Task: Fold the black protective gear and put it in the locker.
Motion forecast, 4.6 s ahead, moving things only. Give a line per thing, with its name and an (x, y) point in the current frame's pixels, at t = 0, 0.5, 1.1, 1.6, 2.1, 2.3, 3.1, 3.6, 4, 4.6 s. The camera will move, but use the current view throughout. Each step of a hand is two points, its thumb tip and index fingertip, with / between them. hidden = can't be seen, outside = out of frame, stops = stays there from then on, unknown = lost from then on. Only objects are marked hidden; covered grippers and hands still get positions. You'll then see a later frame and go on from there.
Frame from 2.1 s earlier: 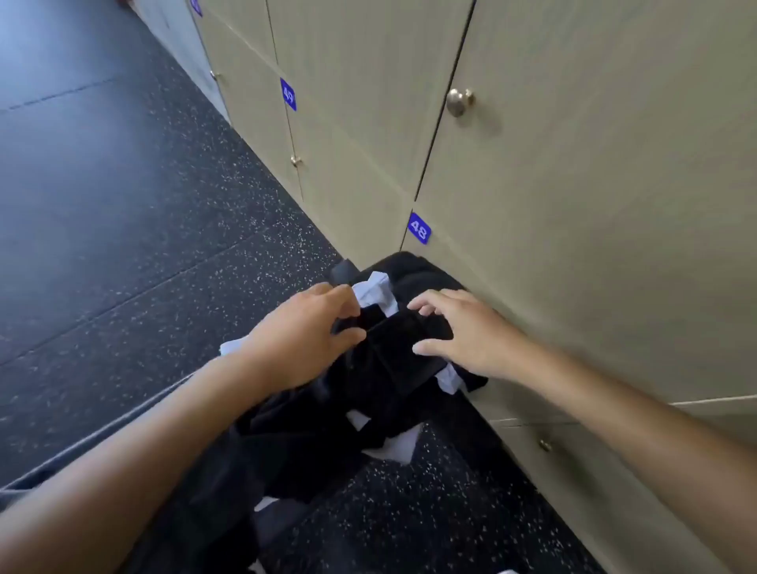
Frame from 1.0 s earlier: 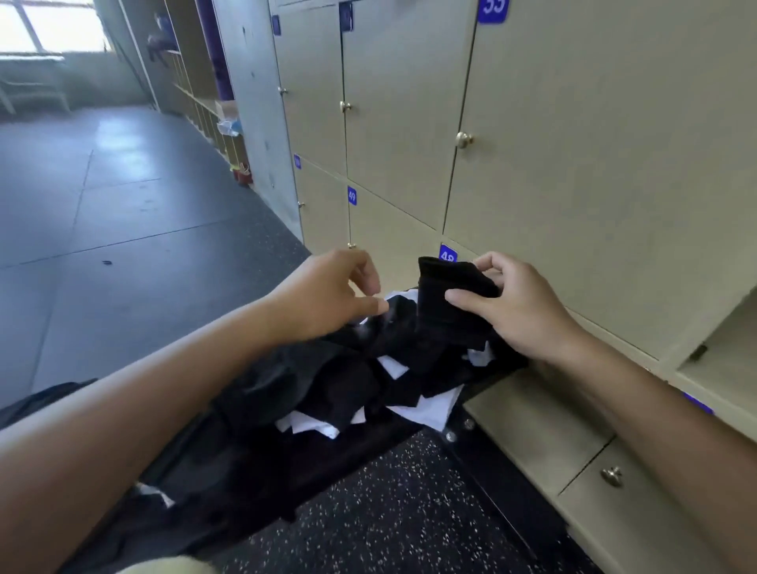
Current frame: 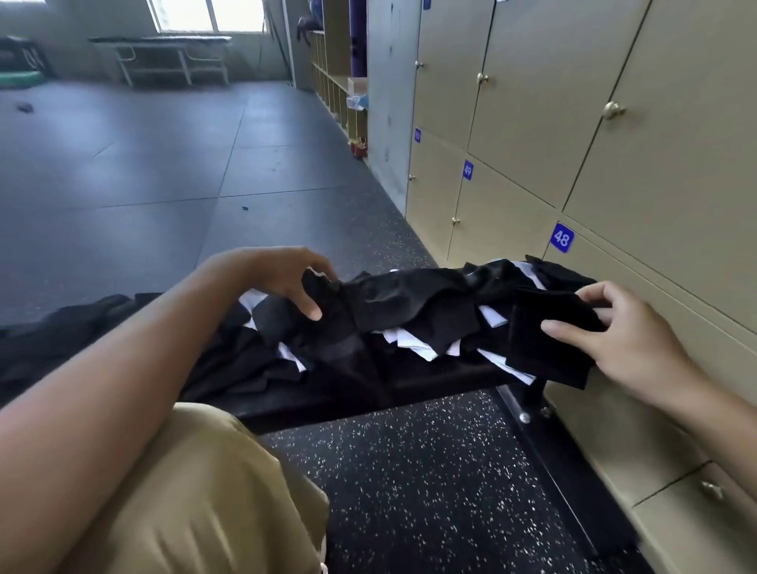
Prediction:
black wristband: (551, 337) (527, 333) (560, 321) (698, 334) outside outside outside outside outside outside
black wristband: hidden (308, 293) (423, 272) (608, 347) (701, 373) (730, 391) (737, 404) outside outside (746, 370)
black wristband: hidden (301, 310) (388, 299) (560, 367) (640, 391) (665, 408) (683, 419) (727, 450) (717, 445) (691, 402)
left hand: (318, 319)/(335, 285) (296, 297)/(306, 277) (417, 261)/(402, 248) (586, 328)/(562, 320) (683, 355)/(658, 338) (706, 370)/(672, 352) (712, 389)/(690, 374) (756, 415)/(721, 396) (748, 403)/(710, 387) (720, 358)/(690, 350)
right hand: (540, 326)/(565, 308) (517, 324)/(542, 306) (563, 305)/(577, 289) (712, 316)/(738, 302) outside outside outside outside outside outside

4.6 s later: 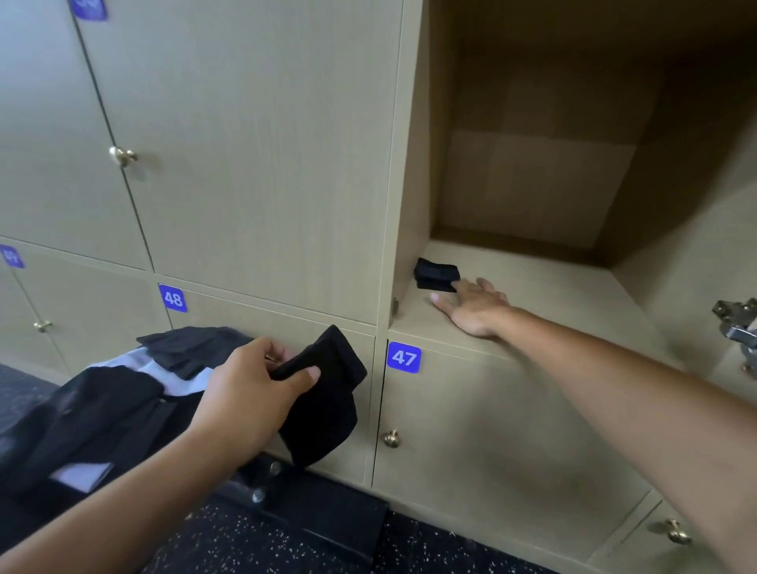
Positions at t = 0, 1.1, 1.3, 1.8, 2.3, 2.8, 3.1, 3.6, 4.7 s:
black wristband: (335, 363) (386, 343) (400, 344) (489, 323) (517, 297) (504, 322) (488, 328) (501, 304) (486, 281)
black wristband: (319, 420) (374, 404) (384, 413) (356, 402) (360, 412) (369, 421) (366, 420) (376, 415) (367, 398)
left hand: (316, 365)/(295, 373) (359, 343)/(351, 343) (367, 353)/(365, 357) (355, 364)/(350, 378) (363, 374)/(359, 386) (375, 384)/(368, 397) (372, 383)/(365, 397) (383, 377)/(374, 390) (367, 363)/(360, 379)
right hand: (433, 292)/(456, 284) (398, 332)/(389, 335) (411, 332)/(402, 339) (500, 343)/(494, 329) (533, 292)/(534, 309) (537, 290)/(527, 286) (486, 318)/(494, 325) (466, 335)/(485, 312) (459, 303)/(481, 287)

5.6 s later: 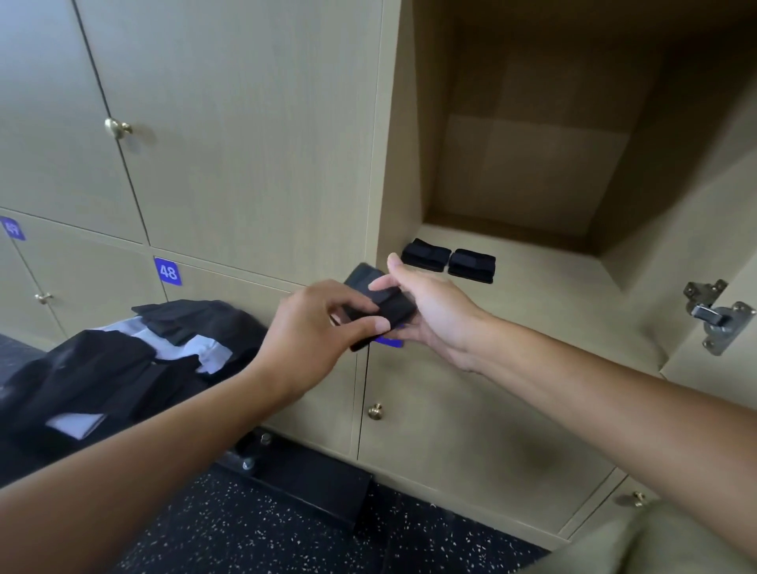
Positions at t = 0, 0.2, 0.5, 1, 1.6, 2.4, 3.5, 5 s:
black wristband: (378, 304) (386, 301) (442, 293) (484, 318) (497, 308) (530, 276) (524, 265) hidden
left hand: (384, 321)/(377, 311) (382, 331)/(369, 337) (374, 351)/(358, 360) (367, 374)/(360, 364) (372, 370)/(370, 362) (382, 379)/(380, 370) (337, 360)/(334, 352) (51, 349)/(52, 351)
right hand: (388, 262)/(371, 293) (397, 294)/(394, 282) (453, 270)/(470, 249) (485, 295)/(500, 284) (517, 316)/(494, 312) (494, 295)/(516, 279) (479, 290)/(491, 282) (245, 331)/(262, 329)

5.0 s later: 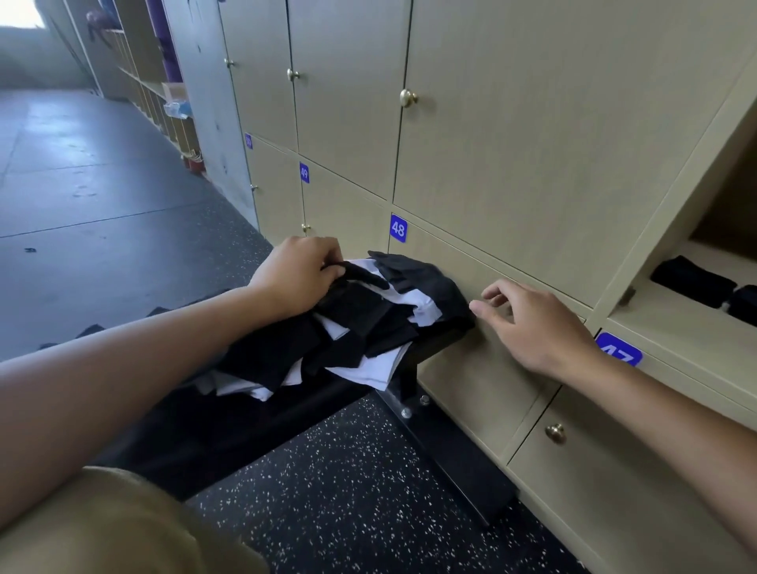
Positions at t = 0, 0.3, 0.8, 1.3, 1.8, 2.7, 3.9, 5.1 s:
long black protective sleeve: (355, 278) (374, 209) (491, 316) (557, 406) (547, 391) (669, 375) (625, 340) outside
left hand: (335, 267)/(335, 269) (367, 187)/(367, 194) (468, 255)/(465, 276) (493, 420)/(502, 420) (441, 389)/(449, 385) (552, 304)/(545, 283) (545, 291)/(518, 256) (664, 377)/(656, 337)
right hand: (474, 302)/(484, 304) (476, 266)/(483, 252) (543, 257)/(549, 240) (591, 321)/(591, 309) (604, 340)/(592, 339) (624, 273)/(580, 285) (595, 332)/(612, 295) outside

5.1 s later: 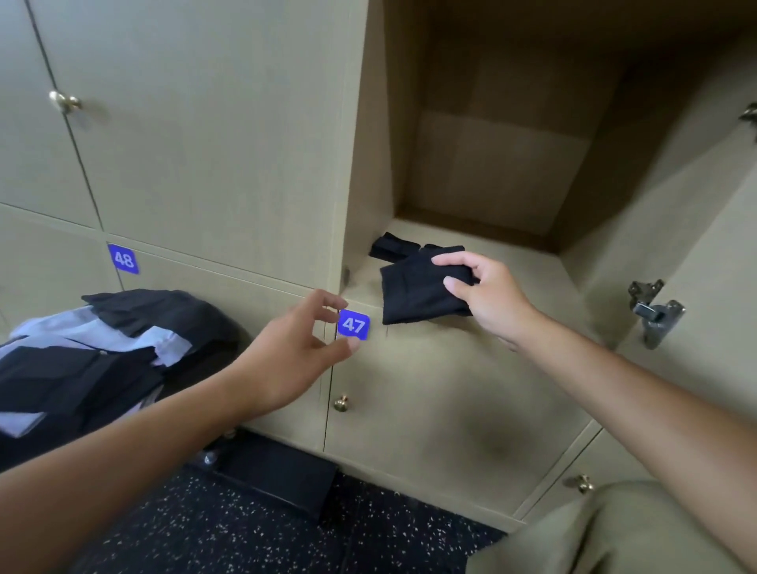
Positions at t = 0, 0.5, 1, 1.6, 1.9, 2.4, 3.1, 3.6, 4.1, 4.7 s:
long black protective sleeve: (423, 286) (470, 312) (517, 317) (571, 317) (556, 297) (550, 275) (533, 287) stops
black wristband: hidden hidden hidden hidden hidden hidden hidden (23, 379) (115, 372) (86, 366)
left hand: (358, 336)/(350, 306) (355, 362)/(350, 362) (354, 371)/(349, 376) (350, 381)/(342, 384) (344, 381)/(335, 383) (350, 382)/(340, 382) (311, 377)/(303, 379) (245, 377)/(238, 378) (125, 401)/(117, 350) (98, 376)/(100, 361)
right hand: (448, 282)/(431, 261) (478, 294)/(477, 282) (452, 327)/(475, 302) (496, 312)/(531, 300) (499, 295)/(528, 285) (495, 283)/(523, 272) (471, 272)/(473, 273) (340, 311)/(341, 299) (272, 350)/(275, 329) (250, 353)/(254, 332)

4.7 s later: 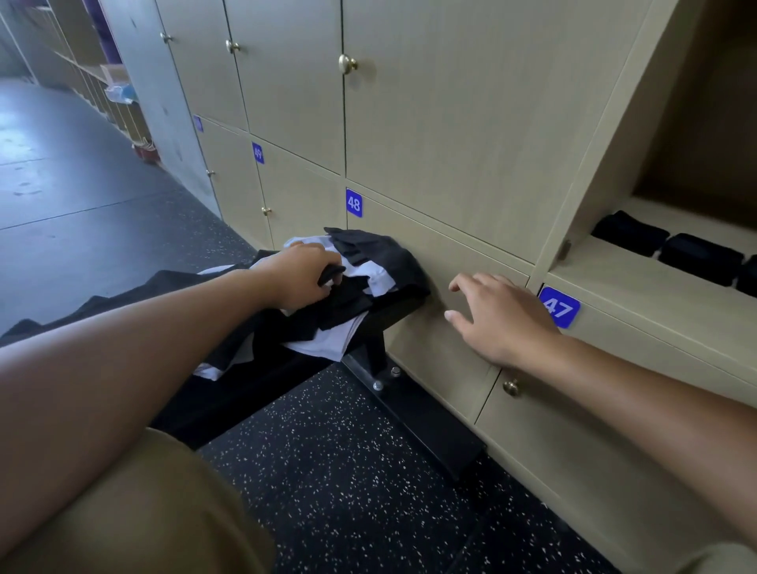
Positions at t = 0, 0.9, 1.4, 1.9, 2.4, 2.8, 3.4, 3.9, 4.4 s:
black wristband: hidden (210, 332) (207, 304) (261, 172) (409, 221) (445, 262) (533, 282) (664, 269) (676, 223)
black wristband: (329, 278) (240, 285) (227, 249) (223, 128) (350, 186) (367, 237) (434, 282) (500, 302) (581, 310)
left hand: (332, 288)/(334, 278) (259, 321)/(250, 278) (220, 264)/(212, 267) (237, 148)/(235, 151) (389, 205)/(390, 211) (408, 244)/(393, 258) (479, 221)/(463, 249) (506, 262)/(488, 286) (554, 292)/(542, 299)
right hand: (447, 304)/(453, 286) (423, 305)/(427, 283) (431, 303)/(436, 282) (418, 280)/(423, 261) (425, 244)/(436, 221) (456, 272)/(454, 256) (554, 256)/(551, 263) (672, 278)/(682, 257) (694, 238)/(691, 213)

